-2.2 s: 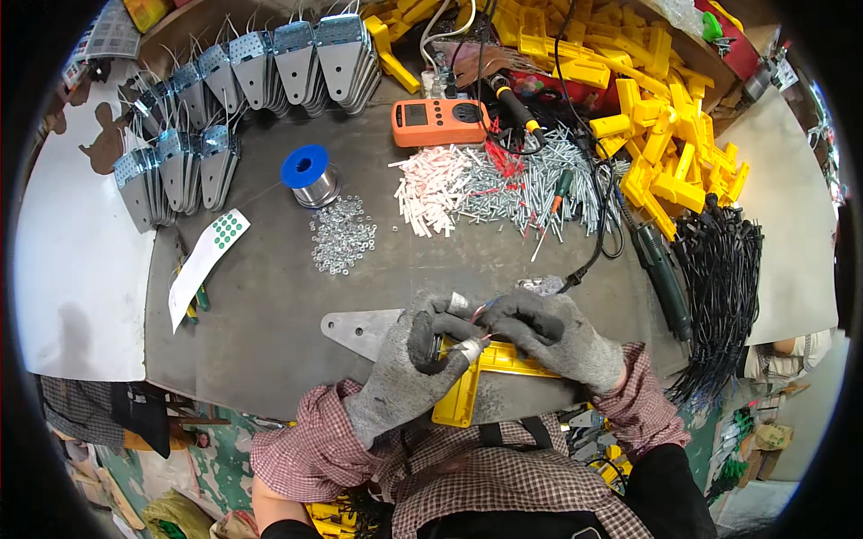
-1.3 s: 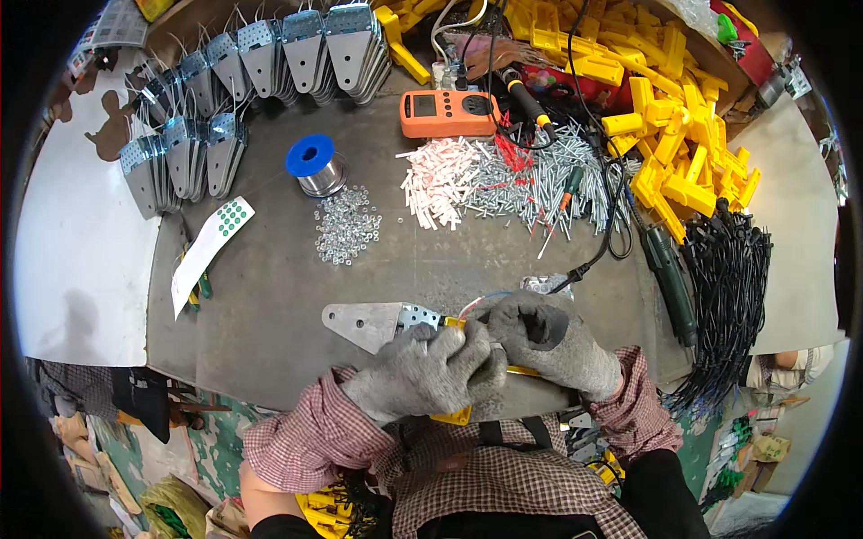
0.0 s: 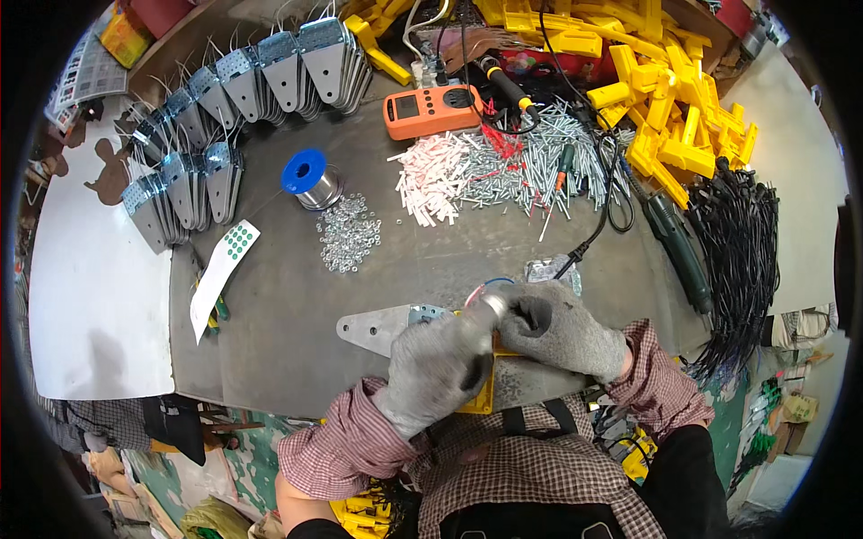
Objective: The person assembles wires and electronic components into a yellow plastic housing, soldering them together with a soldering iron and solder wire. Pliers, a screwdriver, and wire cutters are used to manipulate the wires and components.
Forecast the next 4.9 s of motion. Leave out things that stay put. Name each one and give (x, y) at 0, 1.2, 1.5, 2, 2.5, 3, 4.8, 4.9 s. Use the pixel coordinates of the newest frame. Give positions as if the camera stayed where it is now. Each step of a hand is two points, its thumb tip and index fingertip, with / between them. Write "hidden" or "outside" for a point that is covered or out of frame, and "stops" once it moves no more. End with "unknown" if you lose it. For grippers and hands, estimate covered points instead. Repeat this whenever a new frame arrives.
black power cord with plug: (580, 252) (582, 265) (583, 268) (583, 268) (583, 268) (583, 268) (587, 278) (584, 276)
black and yellow soldering iron: (506, 84) (506, 84) (519, 86) (582, 187) (563, 191) (578, 184) (528, 85) (515, 86)
left hand: (488, 346)/(503, 311) (178, 299)/(179, 283) (341, 253)/(352, 224) (458, 296)/(466, 277) (468, 299)/(473, 281) (458, 314)/(464, 290) (542, 330)/(546, 287) (558, 331)/(559, 291)
right hand: (502, 338)/(484, 302) (543, 258)/(543, 234) (531, 113)/(514, 86) (594, 150)/(576, 163) (574, 154)/(558, 173) (586, 154)/(573, 168) (526, 103)/(525, 75) (515, 97)/(513, 66)

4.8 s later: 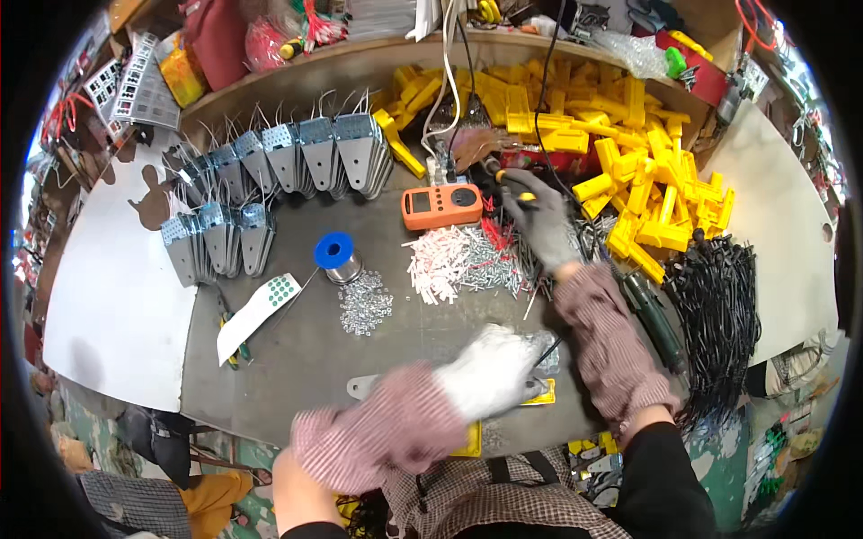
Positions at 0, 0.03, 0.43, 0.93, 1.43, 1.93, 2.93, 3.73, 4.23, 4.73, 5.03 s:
yellow T-shaped housing half: (472, 429) (472, 429) (472, 429) (479, 398) (478, 399) (477, 382) (474, 371) (469, 372) (476, 374) (475, 371) (466, 371)
tapered metal heating plate: (361, 387) (361, 387) (361, 387) (361, 387) (361, 387) (379, 377) (386, 382) (386, 380) (374, 378) (389, 384) (389, 384)
black power cord with plug: (553, 346) (554, 346) (591, 284) (560, 326) (563, 323) (564, 321) (564, 321) (564, 321) (568, 310) (578, 311) (576, 327)
black and yellow soldering iron: (512, 186) (503, 186) (493, 184) stops
green and orange screwdriver: (538, 264) (538, 264) (538, 264) (538, 264) (538, 264) (542, 264) (501, 352) (535, 251) stops
left hand: (515, 389)/(520, 355) (531, 392)/(533, 360) (507, 371)/(504, 353) (467, 398)/(471, 372) (455, 409)/(463, 387) (458, 421)/(461, 395) (480, 422)/(478, 387) (463, 427)/(466, 384) (459, 402)/(459, 380) (461, 416)/(485, 386) (471, 422)/(484, 390)
right hand: (511, 202)/(510, 177) (502, 195)/(501, 169) (544, 338)/(547, 317) (505, 373)/(501, 374) (492, 350)/(494, 341) (558, 259)/(543, 244) (481, 373)/(496, 361) (545, 311)/(552, 275) (550, 363)/(539, 346) (543, 372)/(531, 354) (492, 383)/(475, 363)

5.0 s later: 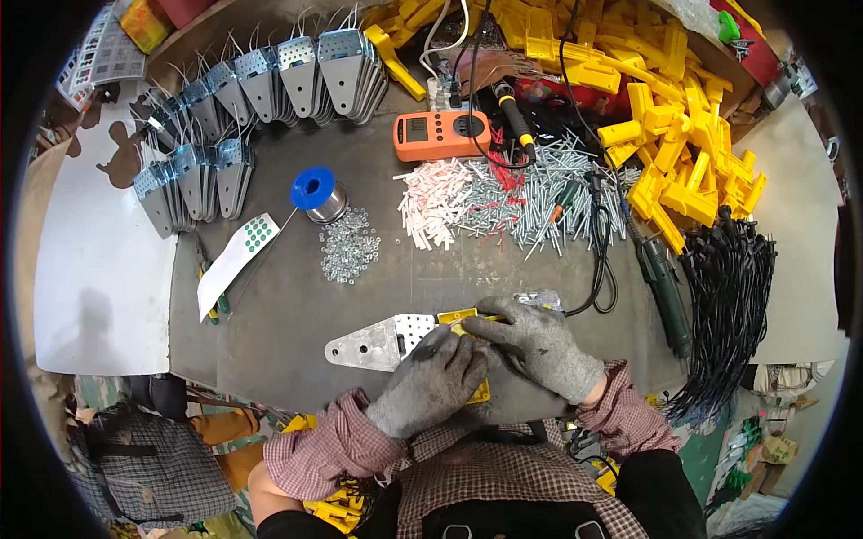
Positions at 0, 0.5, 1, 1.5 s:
black power cord with plug: (593, 296) (581, 305) stops
yellow T-shaped housing cover: hidden hidden (712, 187) (635, 319)
left hand: (468, 385)/(484, 353) (470, 400)/(465, 365) (502, 413)/(477, 365) (498, 409)/(477, 366)
right hand: (494, 346)/(477, 323) (496, 343)/(462, 332) (699, 202)/(706, 180) (585, 303)/(591, 279)

